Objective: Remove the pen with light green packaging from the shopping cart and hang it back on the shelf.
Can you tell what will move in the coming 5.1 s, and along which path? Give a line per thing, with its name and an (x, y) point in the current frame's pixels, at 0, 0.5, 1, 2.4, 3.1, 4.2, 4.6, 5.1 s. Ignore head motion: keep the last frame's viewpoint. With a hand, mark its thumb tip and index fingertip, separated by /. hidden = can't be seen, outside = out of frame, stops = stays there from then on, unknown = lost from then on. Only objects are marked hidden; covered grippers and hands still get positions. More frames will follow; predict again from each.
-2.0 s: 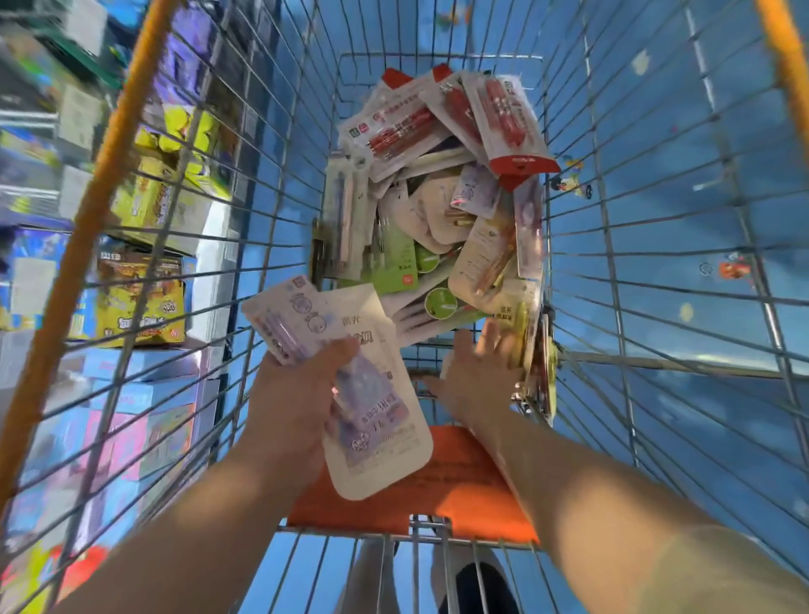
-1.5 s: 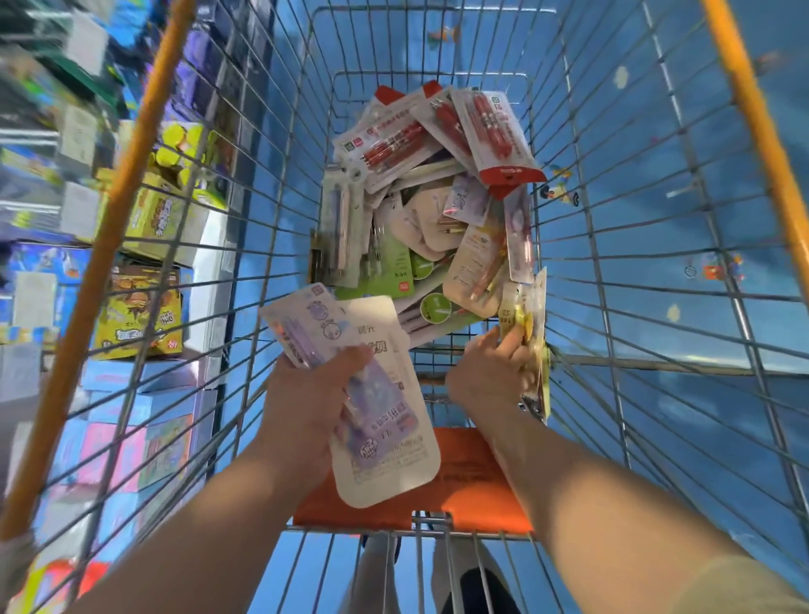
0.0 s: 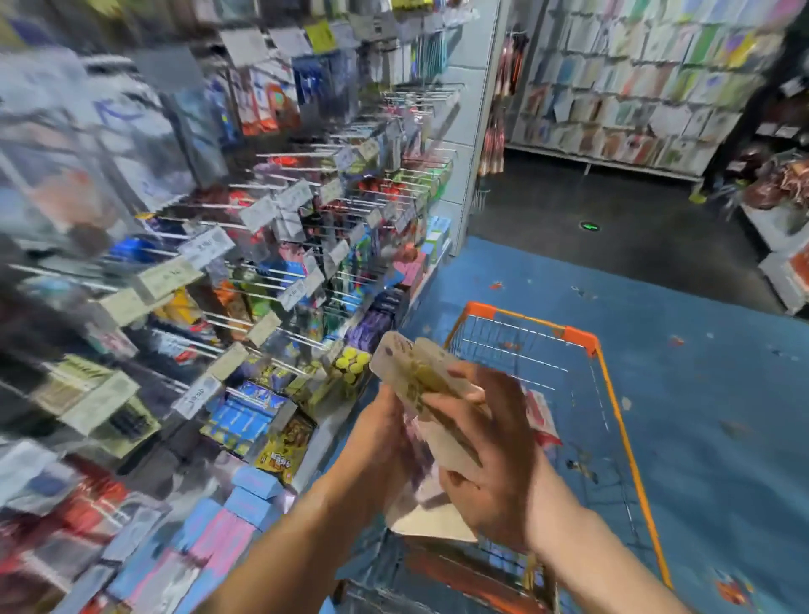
light green pen in white scalloped pack: (440, 390) (106, 571) hidden hidden hidden hidden hidden hidden
purple pen pack: (417, 462) outside hidden hidden hidden hidden hidden hidden
orange pen in teal and peach pack with white back: (430, 509) outside hidden hidden hidden hidden hidden hidden
right hand: (448, 464)/(429, 397) outside/(53, 525) unknown

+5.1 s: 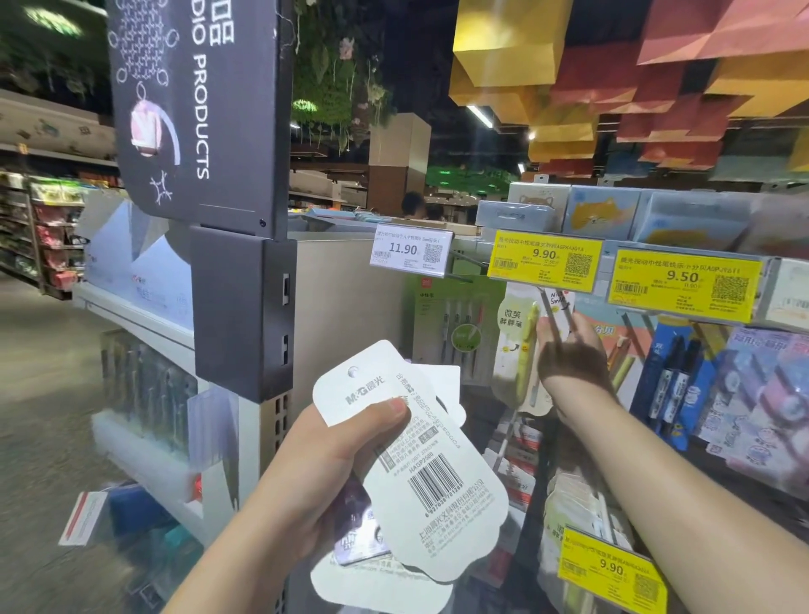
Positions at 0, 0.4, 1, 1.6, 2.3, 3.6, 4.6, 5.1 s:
light green pen in white scalloped pack: (526, 351) (532, 347) (542, 349) (542, 349) hidden hidden hidden hidden
light green pen in white scalloped pack: (415, 458) (413, 461) (425, 433) (472, 464) (535, 392) (524, 370) (527, 345) (529, 339)
purple pen pack: (359, 525) (359, 529) (397, 521) (419, 473) (403, 453) (402, 445) (409, 445) (443, 452)
orange pen in teal and peach pack with white back: (382, 582) (381, 585) (420, 566) (429, 583) (431, 490) (426, 477) (439, 478) (465, 556)
left hand: (405, 404)/(409, 382) (403, 409)/(409, 390) (419, 402)/(433, 389) (431, 388)/(435, 406) (412, 401)/(407, 400) (416, 392)/(405, 393) (422, 402)/(418, 388) (484, 427)/(372, 346)
right hand: (547, 309)/(556, 315) (551, 317)/(568, 320) (402, 501)/(417, 373) (445, 434)/(431, 376) (541, 317)/(553, 339) (547, 320)/(550, 326) (545, 321)/(574, 316) (461, 406)/(456, 407)

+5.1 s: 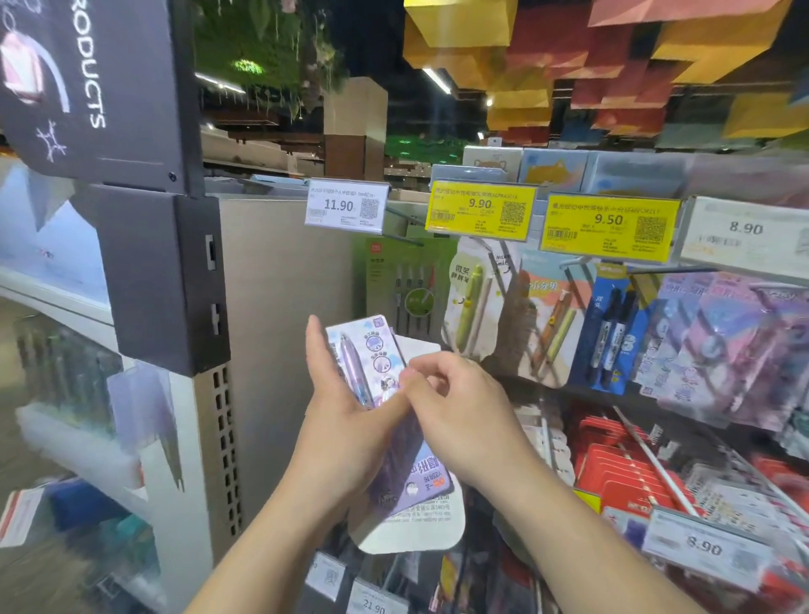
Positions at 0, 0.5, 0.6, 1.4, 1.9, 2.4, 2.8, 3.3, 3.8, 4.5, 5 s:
purple pen pack: (389, 411) (390, 433) (403, 428) (568, 426) (750, 463) outside outside (733, 366) (721, 342) stops
purple pen pack: hidden hidden hidden (443, 381) (509, 362) (538, 360) (539, 350) (540, 354) (525, 362) (662, 412) (738, 499)
orange pen in teal and peach pack with white back: (411, 506) (415, 533) (414, 539) (497, 505) (575, 484) (613, 477) (611, 464) (611, 476) (604, 487) (724, 515) outside
left hand: (426, 382)/(314, 311) (401, 395)/(359, 339) (392, 372)/(386, 354) (497, 424)/(488, 396) (571, 414)/(558, 387) (608, 402)/(589, 378) (608, 393)/(589, 370) (608, 400)/(591, 376) (577, 410)/(573, 379) (776, 522)/(709, 400) outside/(754, 429)
right hand: (406, 365)/(404, 368) (395, 471)/(440, 465) (410, 456)/(450, 472) (620, 476)/(602, 467) outside outside outside (784, 309)/outside (776, 322)/outside (668, 444)/(652, 407) outside

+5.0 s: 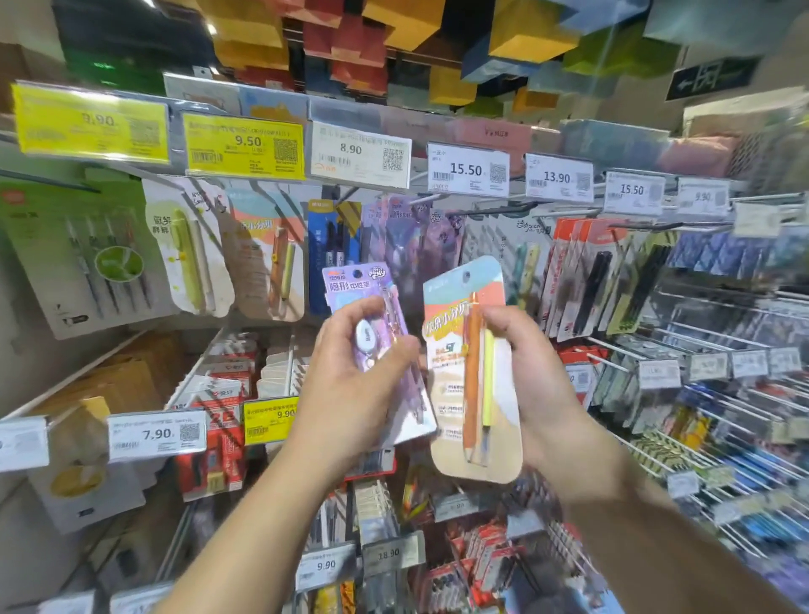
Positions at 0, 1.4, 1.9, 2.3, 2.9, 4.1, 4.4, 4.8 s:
purple pen pack: (382, 352) (529, 391) hidden hidden hidden (409, 277) (398, 266) (392, 256)
orange pen in teal and peach pack with white back: (471, 370) (666, 416) (608, 395) (512, 391) (404, 410) (318, 394) (283, 381) (258, 370)
left hand: (414, 332)/(389, 302) (577, 373)/(573, 352) (591, 352)/(595, 347) (497, 351)/(511, 340) (371, 363)/(403, 352) (281, 347)/(308, 335) (245, 337)/(270, 320) (227, 325)/(236, 302)
right hand: (472, 309)/(429, 329) (701, 367)/(658, 378) (658, 318)/(593, 325) (530, 284)/(469, 303) (406, 324)/(365, 320) (428, 194)/(427, 177) (425, 203)/(422, 206) (428, 219)/(438, 219)

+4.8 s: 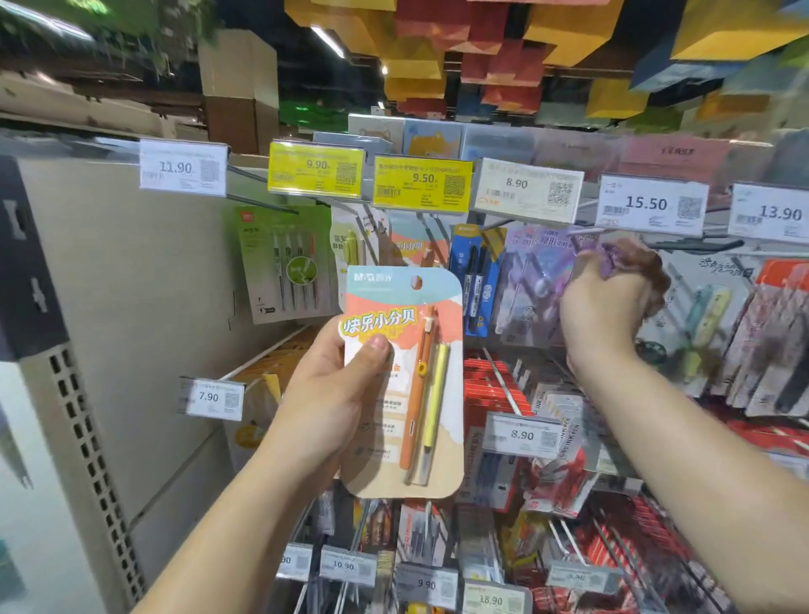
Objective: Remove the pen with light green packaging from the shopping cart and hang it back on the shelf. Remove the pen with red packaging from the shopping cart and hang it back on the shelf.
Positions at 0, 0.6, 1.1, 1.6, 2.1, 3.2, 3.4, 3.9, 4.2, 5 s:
orange pen in teal and peach pack with white back: (402, 382) (440, 346) (425, 294) (418, 290) (426, 286) (406, 288) (407, 287) (404, 276) (391, 277) (523, 345)
left hand: (384, 338)/(392, 318) (409, 279)/(419, 267) (423, 213)/(424, 224) (415, 203)/(418, 230) (403, 190)/(407, 215) (402, 241)/(400, 243) (380, 283)/(392, 276) (370, 296)/(371, 297) (363, 299)/(368, 300) outside
right hand: (587, 252)/(598, 252) (431, 261)/(429, 264) (417, 207)/(422, 251) (417, 209)/(416, 237) (428, 223)/(455, 266) (422, 246)/(428, 253) (420, 237)/(433, 254) (428, 238)/(438, 244) (433, 249)/(448, 257) outside

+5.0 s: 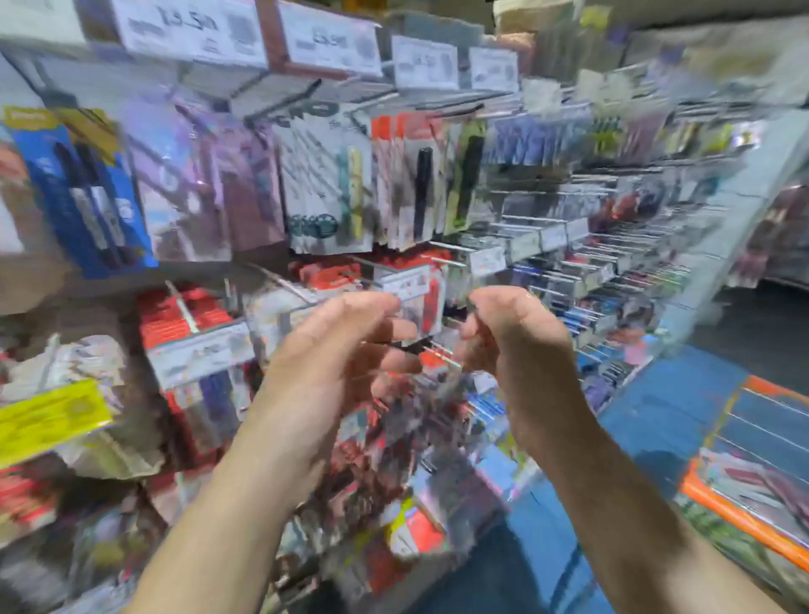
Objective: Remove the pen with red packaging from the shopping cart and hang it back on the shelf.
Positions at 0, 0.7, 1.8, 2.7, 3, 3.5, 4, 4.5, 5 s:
red and white pen pack: hidden outside outside outside outside (775, 469) (741, 496) (734, 508) (736, 515)
red and white pen pack: hidden (780, 485) (780, 485) (780, 485) (798, 471) (739, 451) (701, 466) (695, 477) (695, 482)
red and white pen pack: hidden (739, 473) (739, 473) (739, 473) (739, 473) (739, 473) (737, 471) (733, 492) (751, 515)
left hand: (388, 310)/(400, 308) (764, 445)/(779, 448) (791, 430)/(801, 439) (743, 484)/(749, 489) (768, 477)/(773, 482) (791, 479)/(783, 484) (749, 486)/(731, 481) (746, 497)/(721, 492) (743, 506)/(723, 499)
right hand: (474, 297)/(471, 313) outside outside outside outside (794, 502)/(783, 482) (757, 473)/(743, 449) (727, 487)/(723, 466) (735, 500)/(743, 479)

